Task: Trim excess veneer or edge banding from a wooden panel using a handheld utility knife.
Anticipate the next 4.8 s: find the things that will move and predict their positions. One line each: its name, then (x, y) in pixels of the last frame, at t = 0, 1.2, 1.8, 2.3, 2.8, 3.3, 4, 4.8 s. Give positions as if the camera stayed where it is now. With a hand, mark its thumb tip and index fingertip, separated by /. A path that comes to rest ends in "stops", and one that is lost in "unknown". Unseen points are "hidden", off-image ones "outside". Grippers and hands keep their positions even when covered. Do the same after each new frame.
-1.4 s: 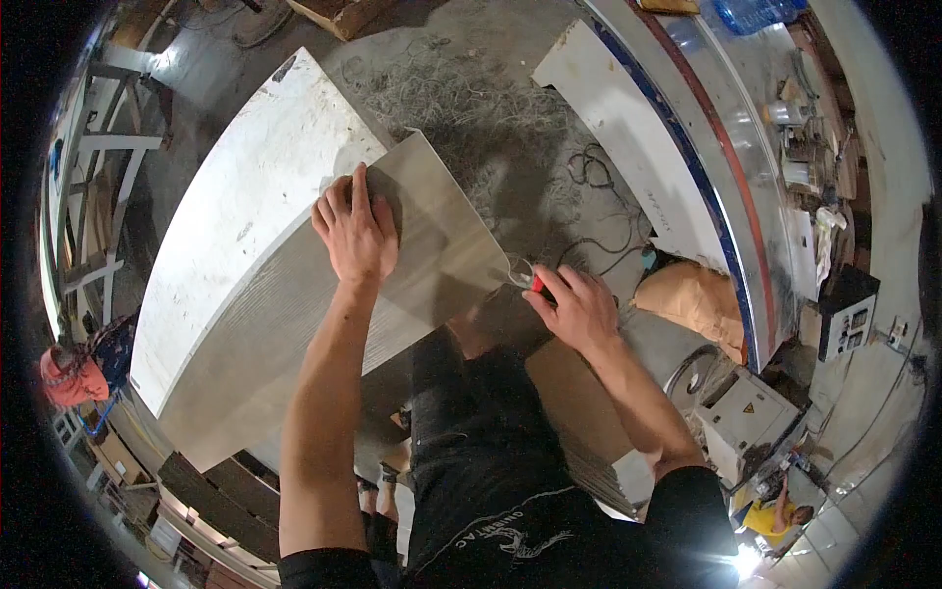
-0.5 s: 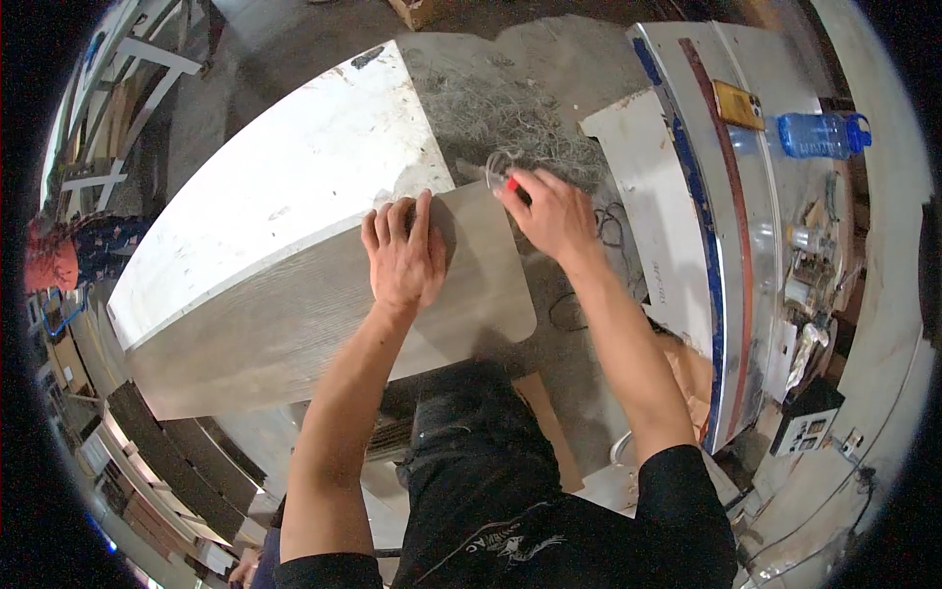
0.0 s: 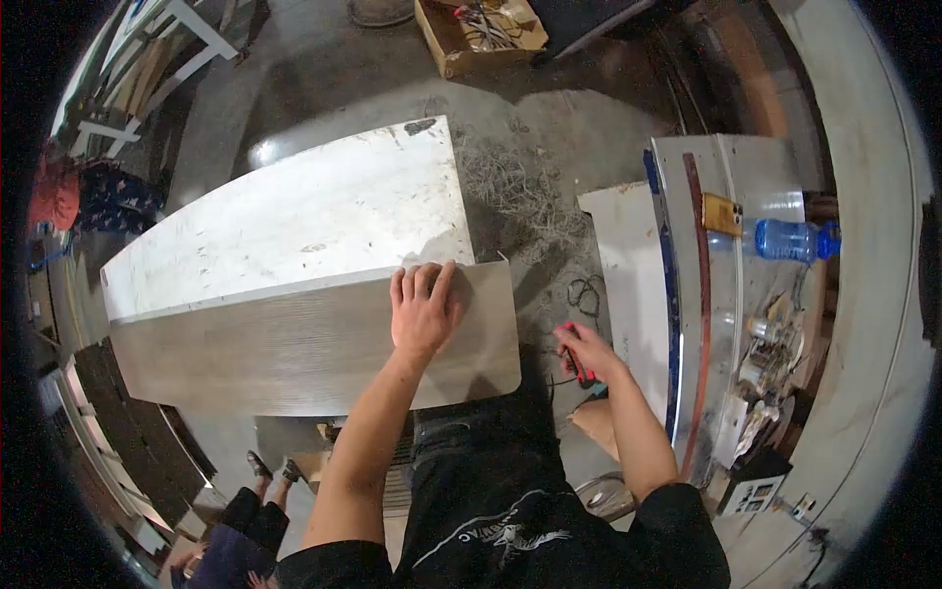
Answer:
long wood-grain panel: (312, 348) (309, 346) (313, 335) (364, 335) (397, 337) (392, 342) (394, 340) (381, 354)
red and black utility knife: (575, 353) (537, 263) (515, 271) (559, 312) (563, 254) (561, 308) (556, 375) (561, 400)
left hand: (453, 295)/(450, 262) (428, 255)/(404, 224) (426, 255)/(402, 226) (420, 249)/(392, 221) (420, 240)/(394, 214) (413, 242)/(387, 216) (417, 236)/(389, 210) (459, 240)/(457, 210)
right hand: (554, 339)/(552, 347) (550, 266)/(551, 258) (521, 281)/(520, 272) (507, 326)/(525, 323) (496, 260)/(517, 257) (494, 236)/(493, 231) (522, 405)/(507, 405) (513, 387)/(517, 366)

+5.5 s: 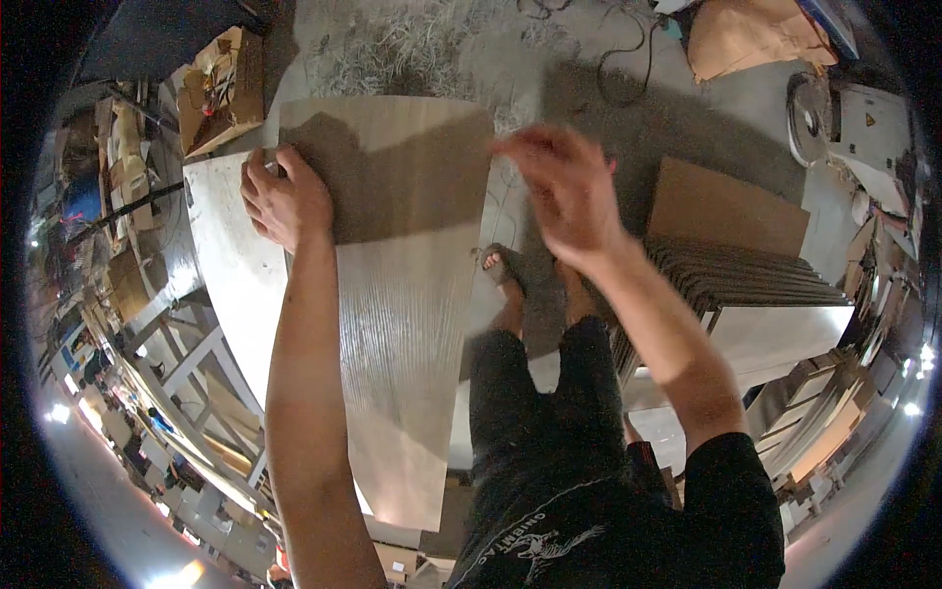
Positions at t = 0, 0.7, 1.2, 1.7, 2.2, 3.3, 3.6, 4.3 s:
long wood-grain panel: (400, 317) (420, 296) (415, 292) (414, 285) (405, 298) (391, 421) (394, 407) (398, 447)
red and black utility knife: (603, 165) (550, 18) (593, 77) (549, 296) (580, 294) (497, 460) (489, 479) (485, 492)
left hand: (279, 149)/(256, 150) (291, 143)/(262, 146) (287, 146)/(260, 148) (287, 137)/(258, 138) (377, 326)/(354, 295) (394, 468)/(378, 453) (393, 459)/(374, 449) (392, 503)/(375, 494)
right hand: (515, 175)/(490, 162) (507, 95)/(461, 104) (537, 135)/(483, 130) (485, 307)/(470, 300) (513, 270)/(495, 250) (460, 449)/(445, 447) (456, 472)/(441, 472) (452, 485)/(441, 487)

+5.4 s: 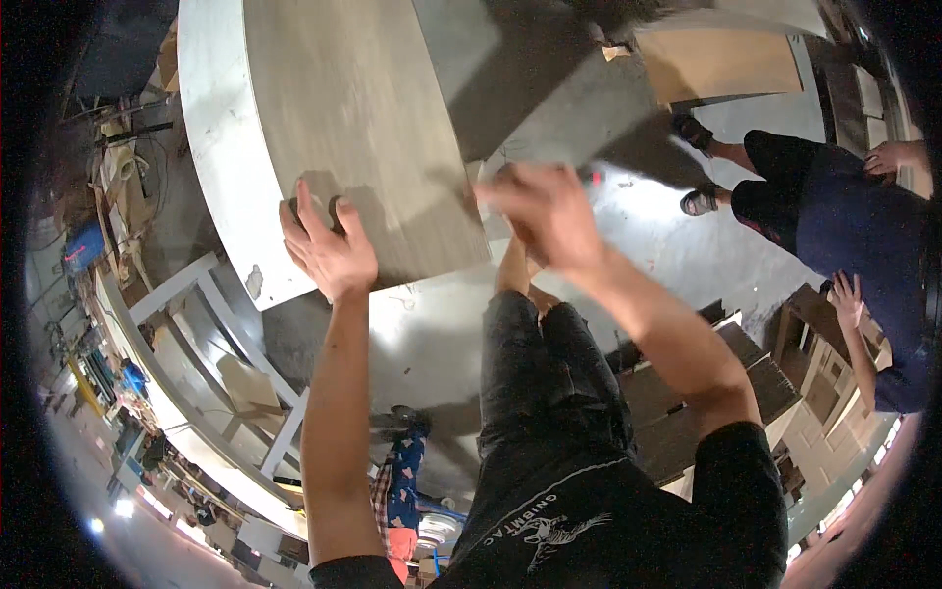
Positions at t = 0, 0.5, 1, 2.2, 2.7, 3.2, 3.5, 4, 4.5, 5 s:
long wood-grain panel: (336, 52) (346, 50) outside (342, 34) (319, 8) outside outside hidden hidden hidden
red and black utility knife: (584, 178) (589, 284) (612, 340) (504, 207) (527, 9) (610, 161) (595, 24) outside hidden hidden
left hand: (344, 201)/(301, 181) (348, 191)/(305, 171) (515, 309)/(504, 290) (371, 147)/(325, 129) (366, 162)/(320, 143) (444, 22)/outside (418, 24)/outside (167, 78)/(164, 92) outside/(137, 26) unknown
right hand: (518, 210)/(480, 190) (539, 333)/(523, 328) (597, 337)/(598, 322) (508, 216)/(508, 184) outside (593, 160)/(596, 155) (573, 15)/(567, 18) unknown

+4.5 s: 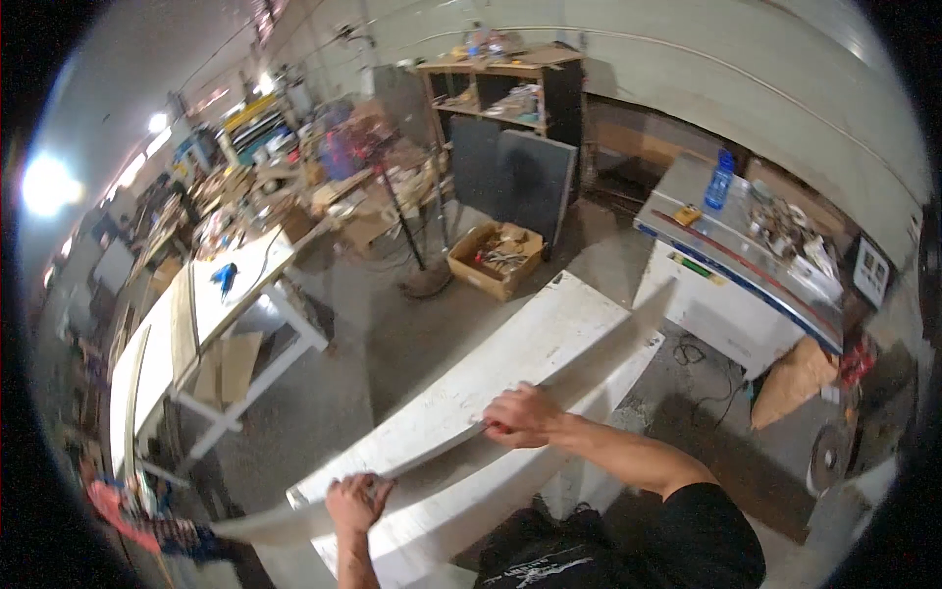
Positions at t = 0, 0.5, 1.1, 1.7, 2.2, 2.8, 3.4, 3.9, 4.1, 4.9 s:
long wood-grain panel: (478, 442) (564, 300) (556, 462) (509, 477) (487, 483) (438, 524) (434, 529) (435, 532) (424, 540) hidden
red and black utility knife: (614, 512) (679, 408) (647, 429) (511, 538) outside outside outside (307, 569) (293, 562) (291, 557)
left hand: (391, 483)/(373, 483) (522, 473)/(454, 496) (466, 539)/(441, 543) (351, 522)/(341, 533) (356, 545)/(349, 522) (357, 549)/(359, 532) (340, 563)/(351, 549) (377, 569)/(398, 569) (376, 572)/(397, 573) unknown
right hand: (491, 429)/(494, 422) (691, 390)/(677, 370) (661, 407)/(643, 394) (536, 521)/(535, 517) outside/(502, 587) outside outside (304, 568)/(313, 571) (292, 562)/(299, 570) (290, 553)/(294, 562)

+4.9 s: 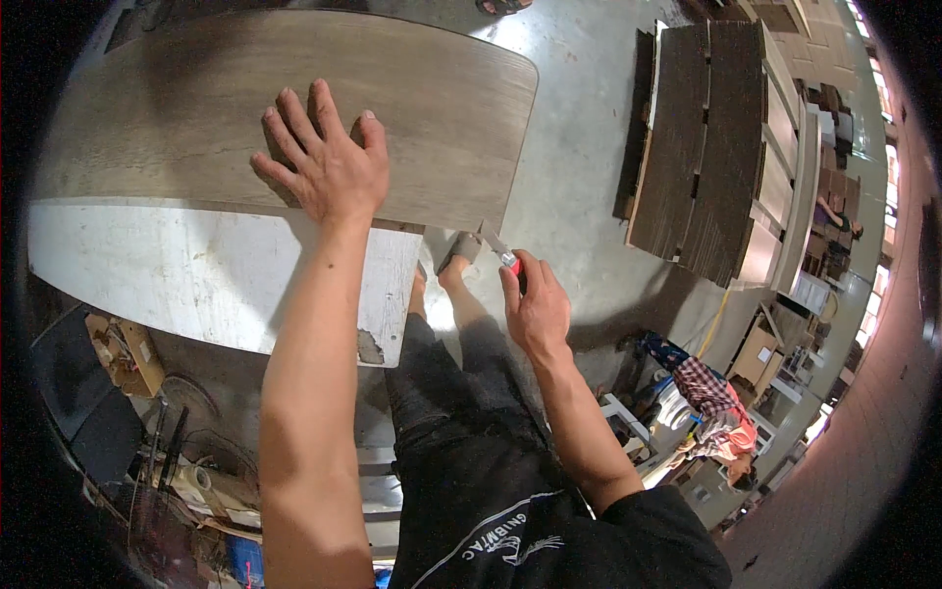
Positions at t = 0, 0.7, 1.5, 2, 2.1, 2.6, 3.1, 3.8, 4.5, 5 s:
long wood-grain panel: hidden hidden (232, 84) (260, 78) (241, 84) (224, 92) (217, 89) (256, 98) (236, 93) (230, 92)
red and black utility knife: (512, 264) (551, 108) (563, 91) (565, 72) (550, 66) (350, 18) (536, 71) (551, 31) (504, 26) (517, 14)
right hand: (506, 270)/(517, 253) (547, 107)/(554, 111) (564, 99)/(567, 91) (565, 81)/(560, 64) (551, 74)/(541, 54) (358, 22)/(365, 10) (532, 84)/(526, 83) (535, 8)/(520, 34) (511, 23)/(495, 35) (533, 25)/outside

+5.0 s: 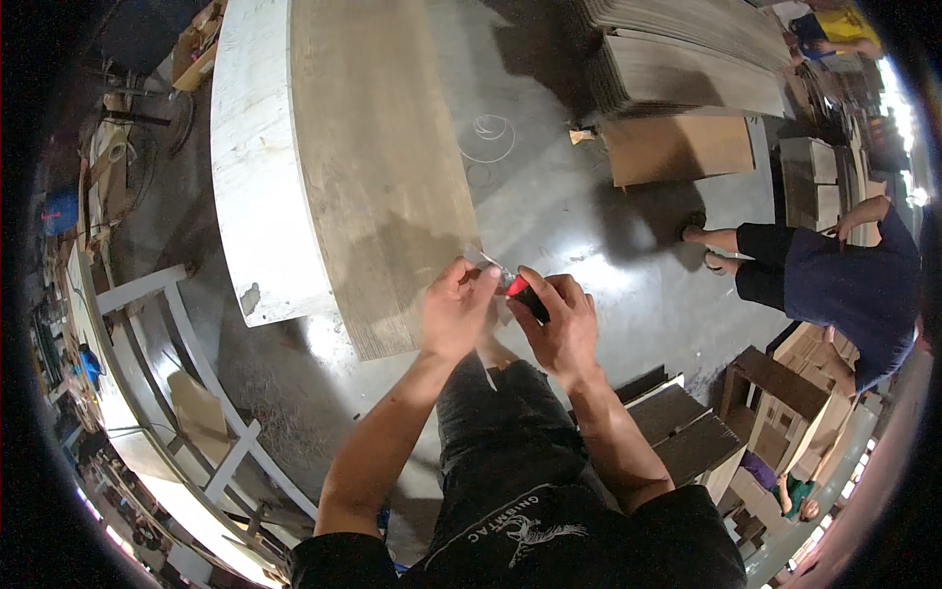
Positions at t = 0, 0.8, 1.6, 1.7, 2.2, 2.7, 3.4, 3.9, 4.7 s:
long wood-grain panel: (368, 118) (371, 110) (354, 87) (348, 73) (350, 62) (359, 57) (356, 60) (356, 35) (367, 3)
red and black utility knife: (520, 290) (545, 295) (485, 163) (479, 146) (449, 10) (478, 137) (485, 181) (439, 1) outside
long curly edge-banding strip: hidden hidden hidden (464, 118) (423, 42) (354, 12) stops
left hand: (492, 270)/(488, 269) (377, 212)/(353, 185) (361, 200)/(325, 174) (362, 203)/(326, 175) (363, 206)/(326, 180) (360, 207)/(327, 182) (356, 205)/(323, 180) (358, 215)/(325, 189) (366, 234)/(335, 215)
right hand: (520, 305)/(525, 270) (557, 281)/(530, 276) (479, 168)/(491, 154) (473, 152)/(484, 139) (438, 6)/(452, 10) (473, 141)/(479, 130) (485, 189)/(488, 176) outside/(443, 6) outside

